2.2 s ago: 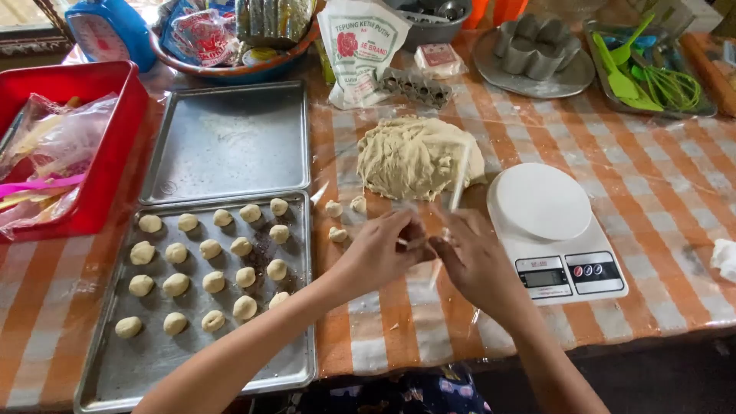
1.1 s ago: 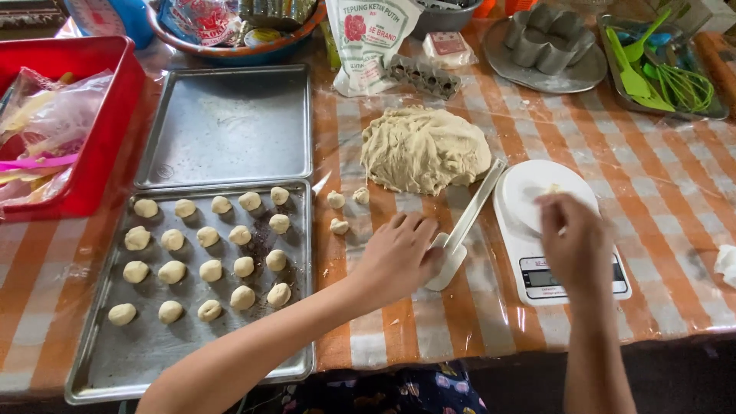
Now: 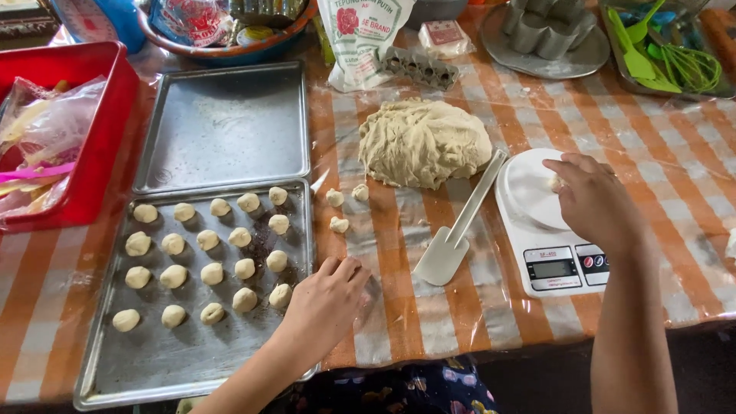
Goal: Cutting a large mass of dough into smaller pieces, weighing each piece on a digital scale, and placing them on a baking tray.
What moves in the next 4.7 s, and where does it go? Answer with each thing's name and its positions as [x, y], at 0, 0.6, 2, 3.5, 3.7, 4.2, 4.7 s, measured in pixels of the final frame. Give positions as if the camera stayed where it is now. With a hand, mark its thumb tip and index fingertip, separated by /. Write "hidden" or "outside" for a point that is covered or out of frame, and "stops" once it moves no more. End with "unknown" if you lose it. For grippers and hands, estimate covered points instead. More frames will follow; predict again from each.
white plastic spatula: [463, 220] [463, 220] [456, 213] [456, 129] [455, 124] [471, 124] [457, 131]
left hand: [366, 301]/[362, 275] [367, 299]/[361, 278] [399, 200]/[410, 196] [399, 190]/[408, 190] [398, 190]/[405, 191] [407, 205]/[414, 192] [393, 203]/[401, 199]
right hand: [568, 191]/[548, 164] [554, 186]/[548, 182] [449, 211]/[445, 201] [425, 146]/[425, 144] [428, 145]/[427, 142] [441, 144]/[440, 143] [437, 150]/[437, 148]

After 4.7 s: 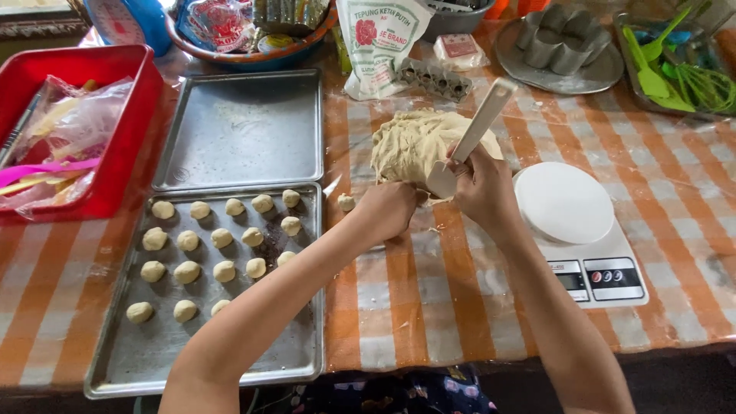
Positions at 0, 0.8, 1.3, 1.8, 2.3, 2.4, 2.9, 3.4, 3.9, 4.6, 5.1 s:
white plastic spatula: [469, 141] [492, 140] [469, 142] [469, 147] [474, 145] [468, 138] [461, 145] [525, 114] [656, 209] [640, 218] [640, 218]
small dough piece: hidden hidden hidden hidden hidden hidden hidden [422, 202] [436, 214] [482, 195] [555, 192]
left hand: [403, 209]/[411, 205] [414, 200]/[414, 194] [411, 212]/[405, 211] [406, 197]/[404, 195] [408, 208]/[401, 208] [407, 205]/[396, 212] [402, 222]/[392, 216] [418, 206]/[421, 188] [428, 219]/[446, 203] [421, 245]/[416, 237] [369, 284]/[363, 280]
right hand: [450, 159]/[450, 156] [457, 153]/[460, 152] [446, 166]/[450, 166] [435, 162]/[436, 159] [436, 162]/[433, 156] [432, 163]/[428, 156] [433, 170]/[427, 162] [497, 158]/[517, 121] [667, 224]/[663, 218] [481, 199]/[474, 186] [575, 195]/[576, 162]

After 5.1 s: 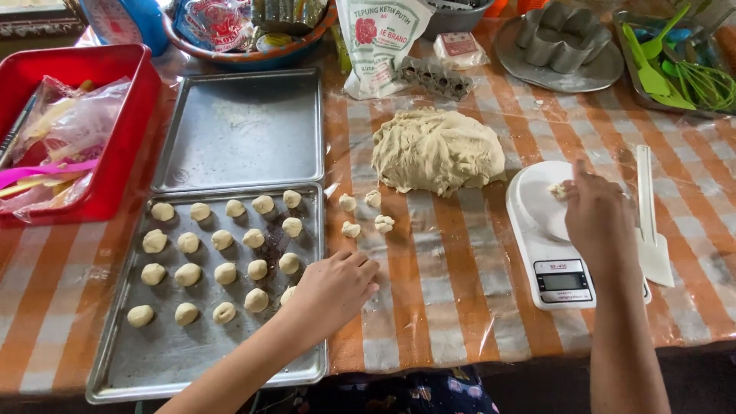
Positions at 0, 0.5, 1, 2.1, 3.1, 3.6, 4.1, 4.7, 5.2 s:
white plastic spatula: [647, 216] [647, 216] [647, 216] [647, 216] [647, 216] [644, 207] [649, 134] [465, 126] [477, 124]
small dough piece: [559, 190] [357, 258] stops
left hand: [374, 283]/[366, 280] [371, 281]/[365, 276] [372, 282]/[365, 273] [351, 285]/[362, 280] [332, 298]/[337, 315] [328, 291]/[335, 314] [329, 292]/[343, 309] [358, 287]/[352, 300] [426, 203]/[435, 204]
right hand: [578, 193]/[579, 160] [454, 285]/[452, 292] [450, 285]/[452, 292] [556, 202]/[547, 188] [483, 212]/[453, 198] [634, 215]/[651, 219] [647, 136]/[643, 127] [447, 159]/[443, 153] [460, 156]/[460, 149]

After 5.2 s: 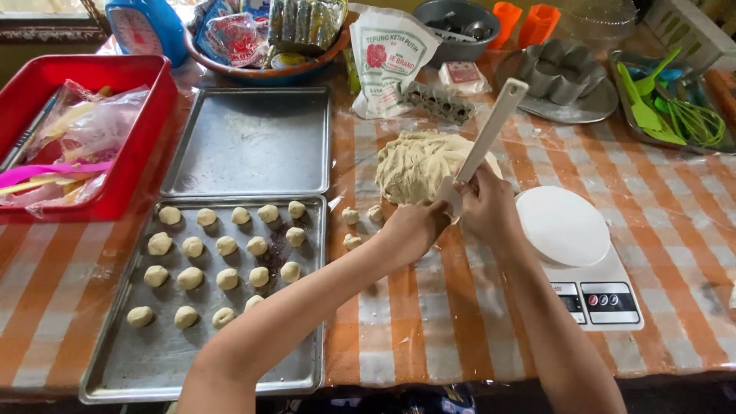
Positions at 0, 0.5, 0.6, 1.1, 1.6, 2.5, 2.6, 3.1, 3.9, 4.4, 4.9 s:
white plastic spatula: [477, 152] [454, 163] [461, 153] [470, 154] [447, 173] [473, 154] [481, 152] [468, 150] [716, 162] [696, 146] [650, 243]
left hand: [426, 225]/[435, 226] [414, 240]/[420, 240] [415, 237]/[421, 235] [426, 235]/[428, 238] [419, 246]/[417, 253] [425, 238]/[419, 239] [432, 239]/[424, 225] [422, 231]/[430, 228] [539, 230]/[558, 227] [562, 244]/[563, 209] [389, 353]/[401, 334]
right hand: [461, 182]/[461, 175] [447, 189]/[443, 165] [450, 187]/[449, 159] [452, 190]/[456, 178] [440, 200]/[431, 185] [446, 189]/[450, 174] [450, 187]/[455, 173] [450, 194]/[457, 175] [657, 155]/[696, 146] [649, 172]/[711, 141] [646, 269]/[647, 252]

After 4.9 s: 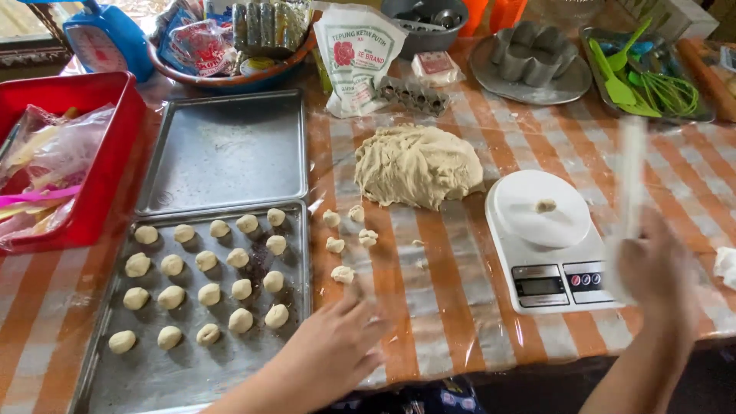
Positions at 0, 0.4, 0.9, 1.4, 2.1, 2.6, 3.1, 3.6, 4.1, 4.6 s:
white plastic spatula: [629, 213] [471, 255] [469, 255] [469, 255] [469, 255] [469, 255] [469, 259] [507, 158] [431, 130] [409, 141]
left hand: [377, 347]/[388, 327] [388, 352]/[387, 323] [388, 338]/[386, 318] [389, 339]/[386, 320] [387, 337]/[382, 321] [389, 335]/[385, 325] [389, 340]/[385, 322] [391, 343]/[384, 330] [381, 232]/[373, 224] [384, 217]/[385, 208]
right hand: [627, 239]/[627, 222] [478, 290]/[478, 250] [542, 253]/[527, 235] [574, 210]/[553, 186] [535, 204]/[528, 200] [371, 272]/[373, 266] [453, 248]/[474, 221] [470, 186]/[475, 179] [406, 164]/[402, 168] [400, 168]/[396, 162]

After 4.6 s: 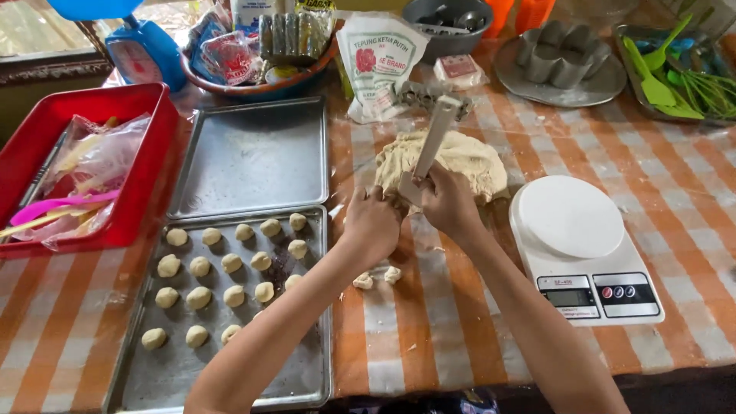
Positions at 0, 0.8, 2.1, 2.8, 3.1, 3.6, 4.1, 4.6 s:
white plastic spatula: [428, 152] [410, 160] [417, 149] [420, 155] [480, 126] [482, 127] [510, 243] [491, 252]
left hand: [402, 228]/[403, 218] [392, 233]/[406, 224] [388, 236]/[393, 224] [389, 225]/[388, 228] [387, 210]/[381, 209] [407, 215]/[396, 210] [387, 205]/[388, 206] [402, 211]/[408, 215]
right hand: [418, 179]/[414, 173] [412, 189]/[397, 179] [419, 184]/[407, 169] [419, 187]/[405, 178] [448, 171]/[451, 172] [455, 175]/[460, 175] [512, 273]/[512, 239] [483, 267]/[484, 249]

